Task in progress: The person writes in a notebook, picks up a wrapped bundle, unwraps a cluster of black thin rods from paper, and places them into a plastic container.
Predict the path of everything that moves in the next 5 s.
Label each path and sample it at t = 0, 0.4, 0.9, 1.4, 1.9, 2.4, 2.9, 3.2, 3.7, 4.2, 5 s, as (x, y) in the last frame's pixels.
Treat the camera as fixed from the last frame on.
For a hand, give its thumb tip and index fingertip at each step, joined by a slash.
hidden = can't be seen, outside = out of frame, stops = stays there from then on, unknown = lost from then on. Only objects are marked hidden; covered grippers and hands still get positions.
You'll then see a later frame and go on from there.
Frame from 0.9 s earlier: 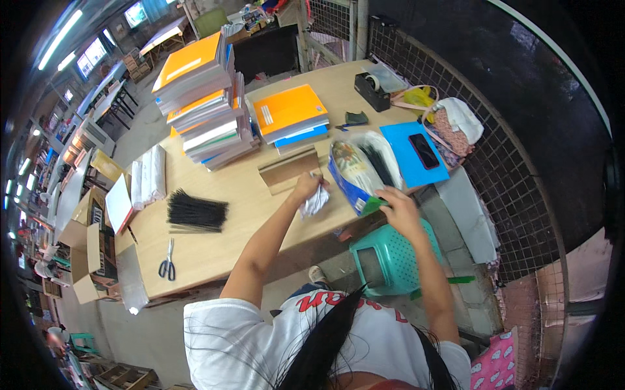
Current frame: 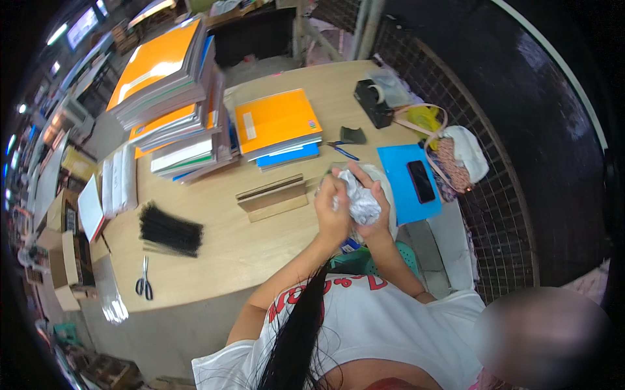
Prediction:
crumpled white paper: (359, 202) (354, 179) (397, 169) (395, 163) stops
newspaper-wrapped bundle: (353, 232) (353, 232) (353, 232) (349, 204) (352, 208) (356, 209) (362, 205) (361, 209) (358, 196) (374, 184) (237, 232)
bunch of black spiral coils: (372, 198) (372, 198) (372, 198) (372, 198) (372, 198) (375, 206) (381, 205) (380, 210) (397, 195) (443, 202) (378, 191)
left hand: (347, 190)/(344, 192) (361, 188)/(343, 150) (365, 168)/(340, 157) (357, 205)/(343, 212) (355, 208)/(333, 212) (358, 210)/(344, 203) (363, 206)/(353, 204) (360, 210)/(353, 208) (361, 201)/(340, 190) (347, 180)/(358, 185) (219, 227)/(231, 209)
right hand: (382, 182)/(350, 165) (361, 187)/(335, 173) (387, 155)/(391, 164) (368, 214)/(376, 198) (359, 198)/(379, 196) (362, 197)/(368, 202) (370, 191)/(362, 196) (368, 190)/(366, 200) (387, 193)/(391, 182) (446, 193)/(437, 183) (365, 187)/(365, 183)

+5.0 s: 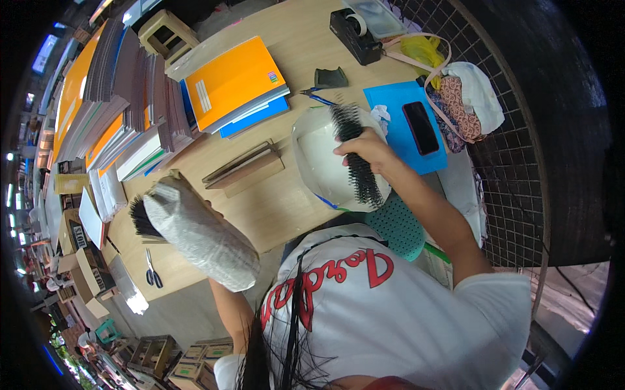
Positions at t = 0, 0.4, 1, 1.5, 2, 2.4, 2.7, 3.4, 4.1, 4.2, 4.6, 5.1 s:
crumpled white paper: (381, 116) (381, 116) (381, 116) (381, 116) (381, 116) (381, 116) (381, 116) (376, 96) (322, 131) (316, 84) hidden hidden
newspaper-wrapped bundle: (202, 231) (226, 240) (238, 247) (255, 228) (263, 211) (263, 213) (263, 219) (228, 240) (225, 236) (223, 236) (214, 239) (187, 283)
bunch of black spiral coils: (356, 155) (347, 156) (339, 157) (365, 158) (447, 165) (401, 126) (398, 124) (399, 149) (399, 149) (399, 149) (399, 149) hidden
blue-green container with white interior: (339, 159) (349, 151) (354, 149) (339, 157) (342, 156) (342, 156) (342, 156) (342, 156) (356, 128) (355, 78) outside (265, 25)
left hand: (184, 230)/(196, 202) (192, 231)/(203, 213) (218, 252)/(228, 236) (248, 229)/(246, 205) (255, 208)/(251, 188) (256, 209)/(245, 189) (257, 218)/(247, 196) (209, 255)/(215, 238) (202, 256)/(212, 233) (200, 258)/(209, 234) (204, 253)/(202, 239) (186, 296)/(186, 283)
right hand: (340, 151)/(342, 142) (335, 158)/(358, 137) (333, 167)/(348, 147) (355, 158)/(359, 130) (439, 152)/(445, 140) (389, 126)/(410, 109) (396, 122)/(411, 102) (382, 112)/(383, 78) (412, 107)/(398, 90) (413, 56)/(395, 41) outside (276, 35)/(289, 25)

